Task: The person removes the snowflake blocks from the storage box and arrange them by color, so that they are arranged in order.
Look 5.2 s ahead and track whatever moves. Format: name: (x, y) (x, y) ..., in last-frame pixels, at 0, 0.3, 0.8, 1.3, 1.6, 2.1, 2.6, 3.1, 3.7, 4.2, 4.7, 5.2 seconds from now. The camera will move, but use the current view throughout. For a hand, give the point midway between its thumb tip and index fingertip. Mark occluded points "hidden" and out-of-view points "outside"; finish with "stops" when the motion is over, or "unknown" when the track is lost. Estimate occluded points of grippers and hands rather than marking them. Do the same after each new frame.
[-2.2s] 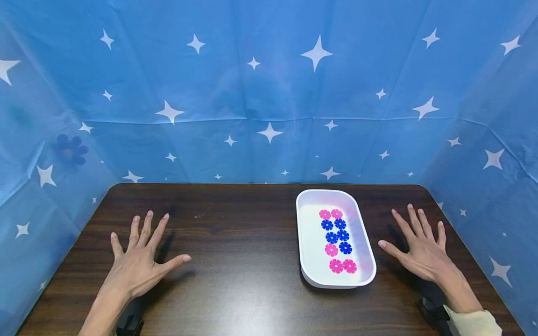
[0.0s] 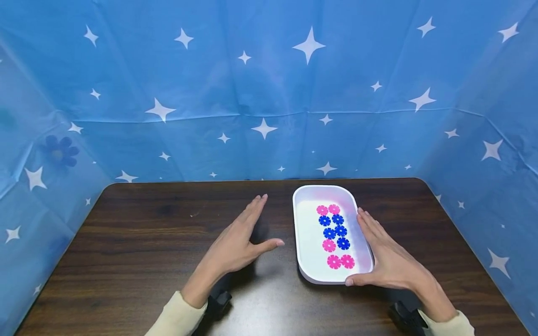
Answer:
pink snowflake block: (347, 261) (347, 261) (347, 261) (347, 261) (347, 261) (347, 261) (348, 266) (346, 258) (321, 240) (292, 229) (266, 231) (260, 237)
left hand: (268, 213) (288, 214) (316, 224) (329, 244) (337, 252) (336, 256) (335, 255) (331, 249) (308, 232) (282, 222) (258, 223) (251, 230)

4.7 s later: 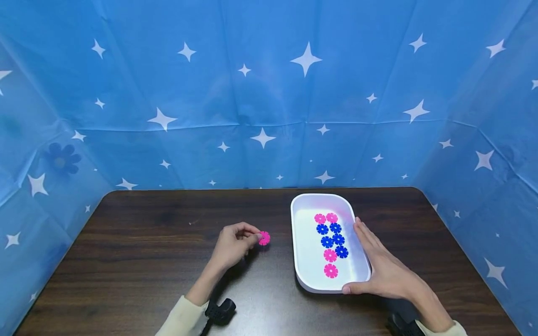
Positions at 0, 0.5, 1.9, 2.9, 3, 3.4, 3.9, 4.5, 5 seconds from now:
pink snowflake block: (264, 238) (258, 244) hidden (257, 247) stops
pink snowflake block: (330, 271) (330, 271) (330, 271) (330, 271) (330, 271) (334, 275) (334, 276) (335, 281) (333, 270)
left hand: (256, 230) (249, 237) (309, 232) (327, 270) (327, 271) (324, 272) (323, 272) (325, 267) (320, 256)

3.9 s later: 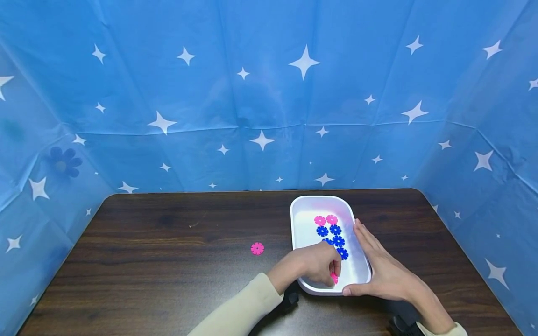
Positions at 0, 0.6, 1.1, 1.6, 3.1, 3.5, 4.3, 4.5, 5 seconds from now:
pink snowflake block: (334, 278) (334, 283) (332, 271) (312, 251) (242, 249) stops
left hand: (323, 273) (325, 269) (320, 258) (302, 242) (235, 240) (235, 238) (258, 231) (268, 230) (297, 230)

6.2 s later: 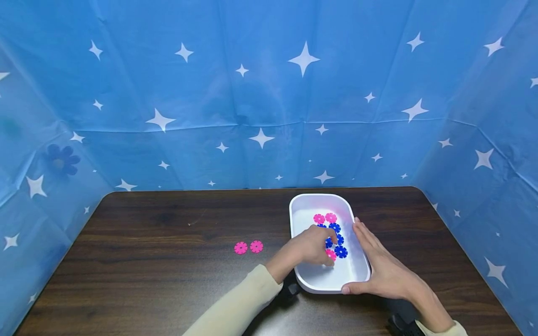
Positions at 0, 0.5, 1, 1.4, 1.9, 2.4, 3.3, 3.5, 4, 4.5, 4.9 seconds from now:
pink snowflake block: (330, 255) (335, 262) (335, 264) (336, 268) (341, 274) (342, 268) (308, 249) (297, 245) (262, 243) (238, 245) (224, 247)
left hand: (323, 248) (323, 257) (323, 260) (325, 261) (326, 260) (326, 258) (295, 243) (285, 239) (253, 237) (229, 239) (218, 240)

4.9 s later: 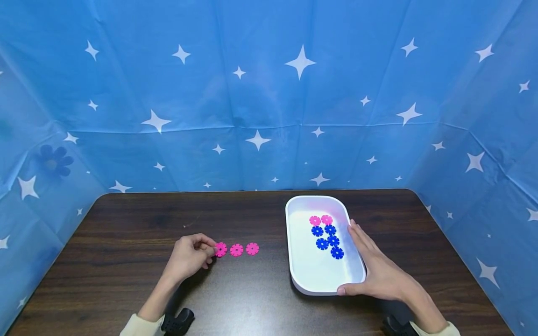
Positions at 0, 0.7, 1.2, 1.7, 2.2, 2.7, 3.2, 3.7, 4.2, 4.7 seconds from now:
left hand: (214, 242) (215, 238) (230, 228) (254, 217) (275, 210) (298, 210) (313, 213) (313, 213) (308, 213) (304, 220)

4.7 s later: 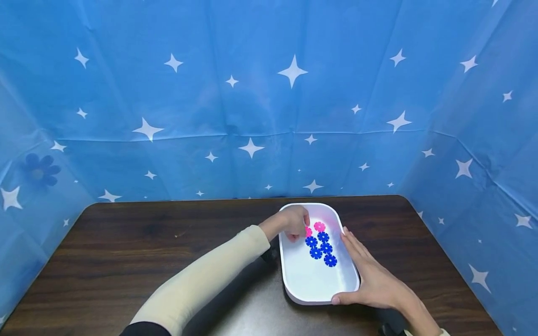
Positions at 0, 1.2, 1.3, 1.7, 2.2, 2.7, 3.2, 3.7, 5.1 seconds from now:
pink snowflake block: (308, 231) (313, 236) (314, 237) (316, 231) (301, 222) (269, 221) (236, 225) (208, 238) (197, 261)
left hand: (298, 227) (304, 229) (305, 229) (306, 224) (291, 216) (261, 215) (230, 219) (202, 231) (218, 223)

